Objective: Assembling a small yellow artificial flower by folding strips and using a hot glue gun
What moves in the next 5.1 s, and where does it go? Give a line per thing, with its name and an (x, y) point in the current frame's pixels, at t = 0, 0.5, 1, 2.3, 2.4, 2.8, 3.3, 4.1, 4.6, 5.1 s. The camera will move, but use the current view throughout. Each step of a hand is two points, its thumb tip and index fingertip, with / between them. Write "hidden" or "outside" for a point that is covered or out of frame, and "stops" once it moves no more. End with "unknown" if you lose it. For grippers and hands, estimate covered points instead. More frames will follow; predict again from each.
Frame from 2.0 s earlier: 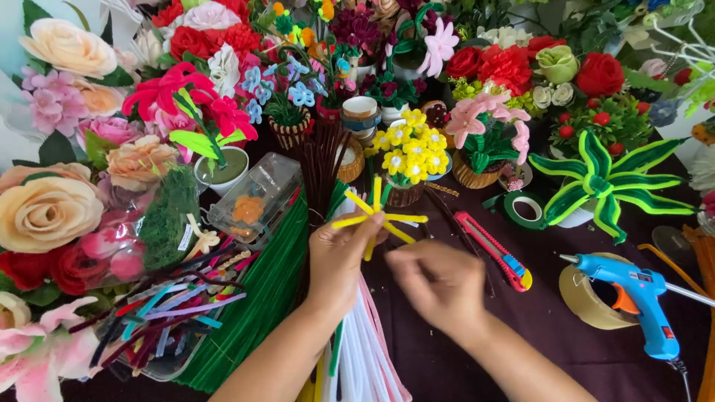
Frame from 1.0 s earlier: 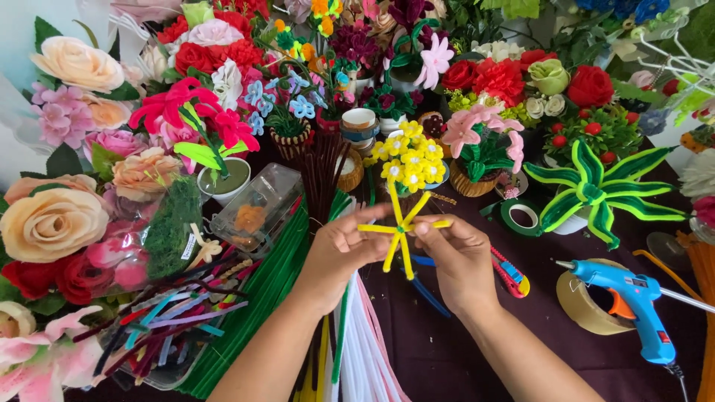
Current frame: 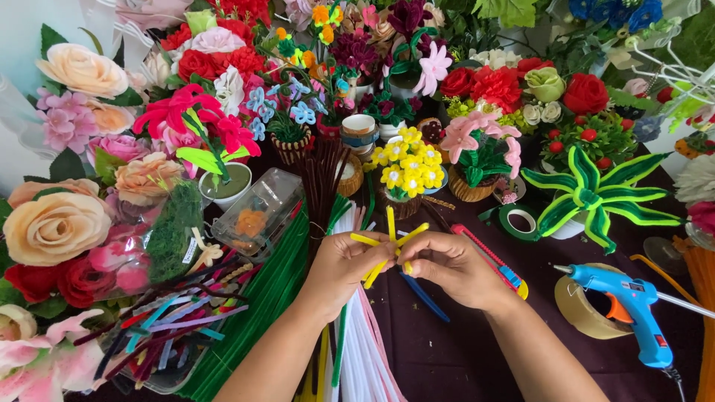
yellow pipe-cleaner flower with green stem: (394, 246) (393, 241) (396, 242) (398, 243) (399, 243) (392, 241) (398, 242) (391, 235) (378, 228) (393, 239)
left hand: (399, 248)/(402, 242) (390, 241)/(395, 234) (399, 249)/(401, 238) (401, 245)/(399, 240) (401, 249)/(400, 243) (392, 245)/(393, 240) (402, 249)/(398, 243) (392, 238)/(393, 229) (378, 229)/(382, 225) (397, 240)/(395, 234)
right hand: (404, 263)/(396, 260) (399, 254)/(401, 248) (399, 251)/(400, 248) (405, 247)/(406, 255) (402, 246)/(402, 256) (410, 246)/(399, 248) (407, 244)/(410, 244) (392, 241)/(394, 239) (387, 253)/(390, 243) (400, 242)/(401, 253)

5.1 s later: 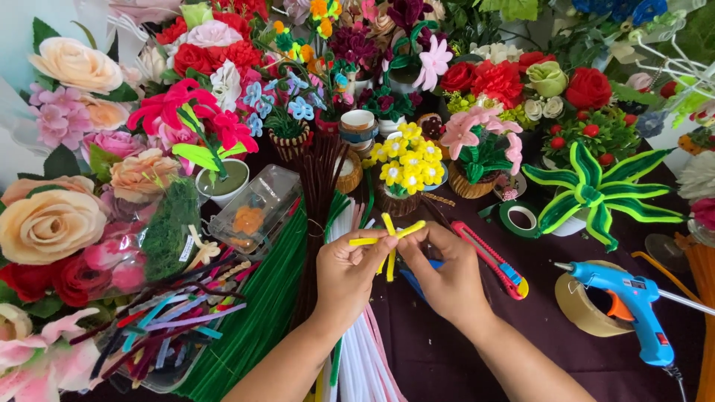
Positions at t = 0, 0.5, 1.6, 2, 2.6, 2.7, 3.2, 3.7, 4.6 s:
yellow pipe-cleaner flower with green stem: (393, 238) (386, 232) (393, 244) (394, 247) (400, 253) (387, 239) (394, 248) stops
left hand: (397, 238)/(395, 232) (388, 236)/(388, 229) (396, 246)/(400, 234) (398, 255)/(400, 240) (402, 267)/(404, 259) (392, 246)/(394, 240) (397, 252)/(399, 245) (394, 242)/(398, 236) (395, 248)/(401, 248)
right hand: (400, 241)/(401, 252) (400, 233)/(400, 228) (409, 262)/(393, 258) (427, 244)/(404, 242) (418, 245)/(416, 212) (440, 223)/(434, 207) (416, 260)/(399, 262) (411, 251)/(407, 247) (400, 248)/(413, 248)

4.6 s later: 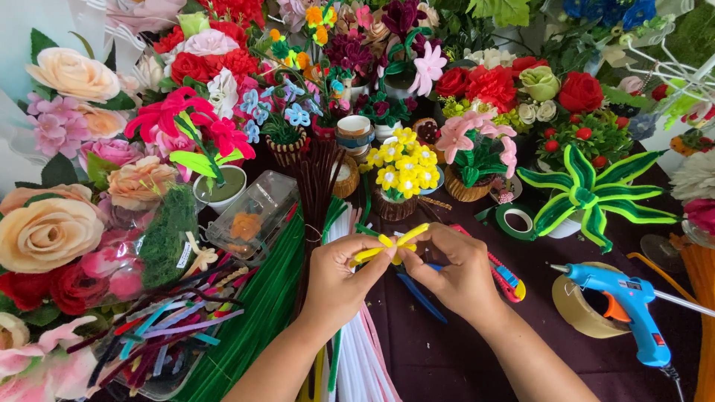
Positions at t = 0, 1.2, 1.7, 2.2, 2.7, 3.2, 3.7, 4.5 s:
right hand: (397, 252)/(410, 251) (398, 254)/(395, 253) (406, 252)/(402, 268) (411, 260)/(407, 256) (400, 247)/(398, 253) (388, 254)/(387, 265) (402, 241)/(402, 242) (402, 242)/(400, 248)

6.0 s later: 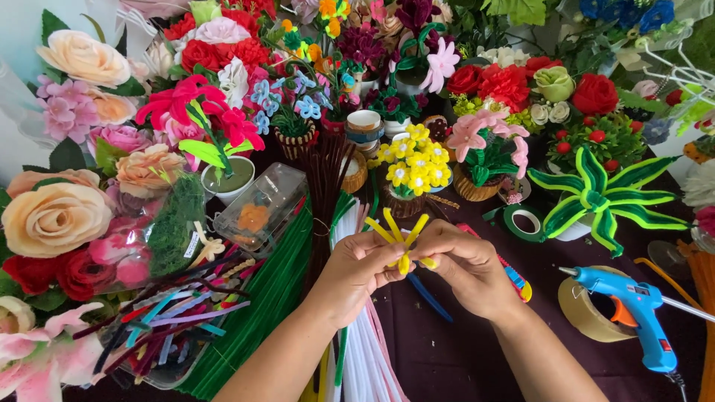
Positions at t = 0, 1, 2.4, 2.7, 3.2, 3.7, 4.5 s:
right hand: (425, 255)/(409, 256) (416, 253)/(419, 253) (416, 243)/(412, 245) (418, 241)/(420, 249) (420, 240)/(416, 239) (431, 260)/(414, 256) (413, 250)/(413, 251)

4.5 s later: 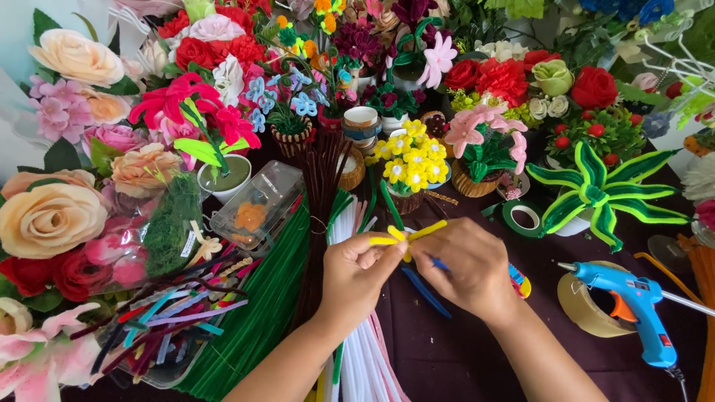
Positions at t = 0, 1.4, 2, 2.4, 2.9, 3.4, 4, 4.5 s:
left hand: (408, 247)/(407, 241) (399, 239)/(399, 234) (401, 238)/(395, 217) (391, 238)/(391, 219) (393, 247)/(396, 227) (397, 243)/(401, 240) (395, 235)/(402, 233) (404, 247)/(408, 234)
right hand: (410, 248)/(410, 249) (403, 241)/(400, 245) (403, 240)/(406, 236) (406, 247)/(411, 222) (399, 266)/(386, 261) (396, 265)/(390, 265) (400, 256)/(404, 256) (402, 256)/(406, 252)

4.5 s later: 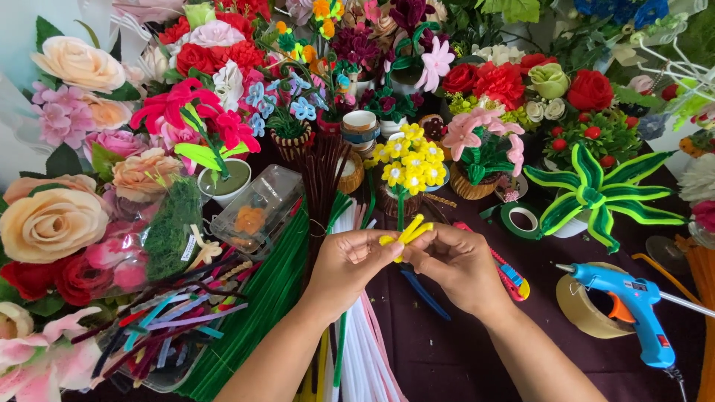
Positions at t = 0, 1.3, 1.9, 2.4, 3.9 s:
right hand: (402, 257)/(405, 253) (406, 245)/(409, 250) (408, 241)/(405, 247) (419, 255)/(411, 260) (400, 246)/(405, 240)

